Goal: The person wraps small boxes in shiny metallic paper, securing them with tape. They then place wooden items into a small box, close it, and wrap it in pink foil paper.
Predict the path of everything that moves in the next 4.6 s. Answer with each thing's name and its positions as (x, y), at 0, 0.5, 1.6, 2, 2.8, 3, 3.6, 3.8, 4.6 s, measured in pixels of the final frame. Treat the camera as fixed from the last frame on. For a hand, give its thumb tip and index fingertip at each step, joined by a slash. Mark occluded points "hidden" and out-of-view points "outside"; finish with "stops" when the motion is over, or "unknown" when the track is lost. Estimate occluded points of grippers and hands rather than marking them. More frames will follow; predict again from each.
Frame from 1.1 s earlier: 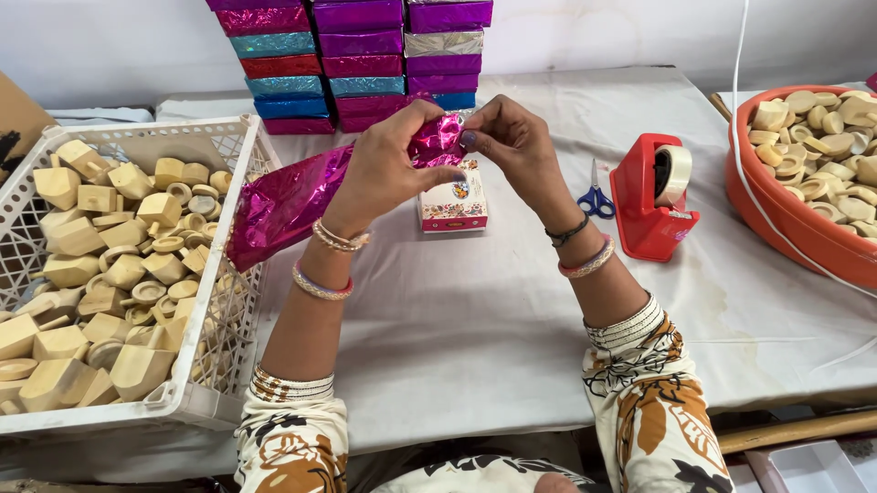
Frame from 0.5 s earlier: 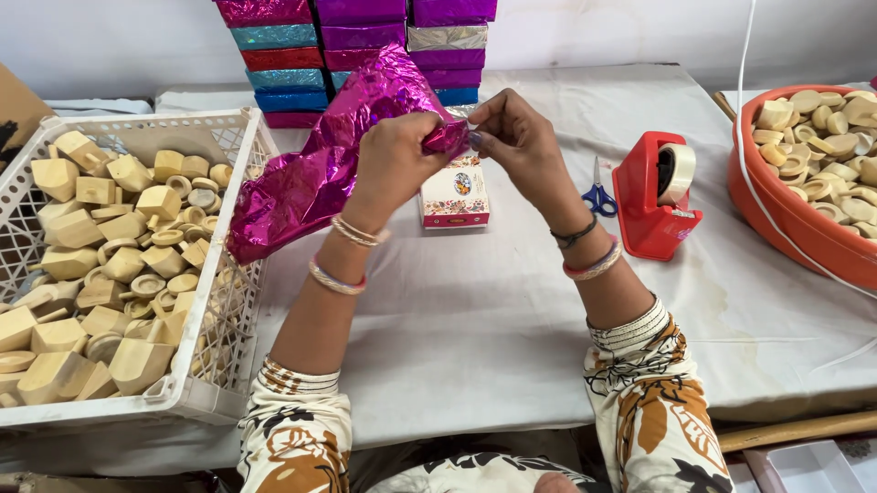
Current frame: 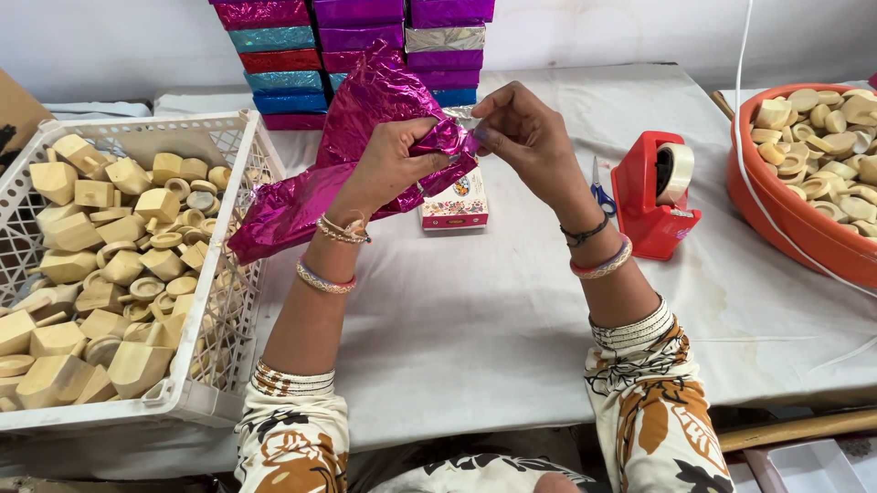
pink metallic foil sheet: (354, 157) (356, 164) (354, 180) (351, 198) (347, 199) (347, 190) (391, 197) (392, 208) (434, 163)
left hand: (457, 159)/(454, 152) (452, 152)/(445, 154) (453, 163)/(448, 162) (447, 163)/(441, 166) (463, 160)/(455, 141) (459, 149)/(445, 126) (467, 157)/(453, 128) (474, 156)/(452, 132) (393, 145)/(373, 129)
right hand: (481, 132)/(481, 116) (461, 157)/(466, 135) (470, 143)/(476, 136) (462, 154)/(468, 138) (483, 139)/(484, 94) (469, 161)/(470, 100) (482, 135)/(475, 122) (487, 132)/(484, 127) (540, 78)/(535, 86)

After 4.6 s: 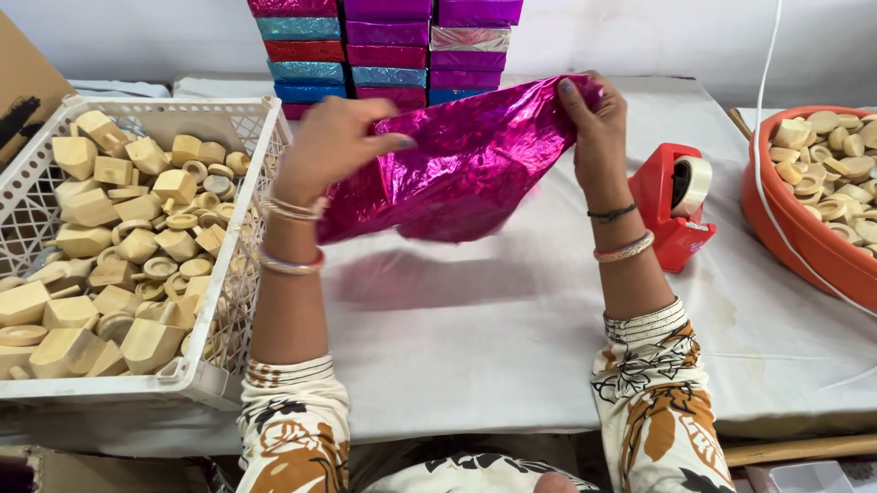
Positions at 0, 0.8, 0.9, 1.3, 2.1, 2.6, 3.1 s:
pink metallic foil sheet: (452, 162) (458, 132) (459, 129) (456, 125) (420, 153) (398, 154) (373, 157)
left hand: (414, 142)/(395, 125) (317, 85)/(328, 68) (319, 83)/(328, 62) (330, 84)/(342, 65) (414, 102)/(409, 84) (439, 126)/(416, 119) (458, 140)/(450, 127)
right hand: (562, 84)/(557, 92) (587, 83)/(577, 89) (588, 83)/(579, 88) (587, 84)/(577, 85) (525, 109)/(516, 113) (507, 116)/(495, 123) (535, 105)/(515, 112)

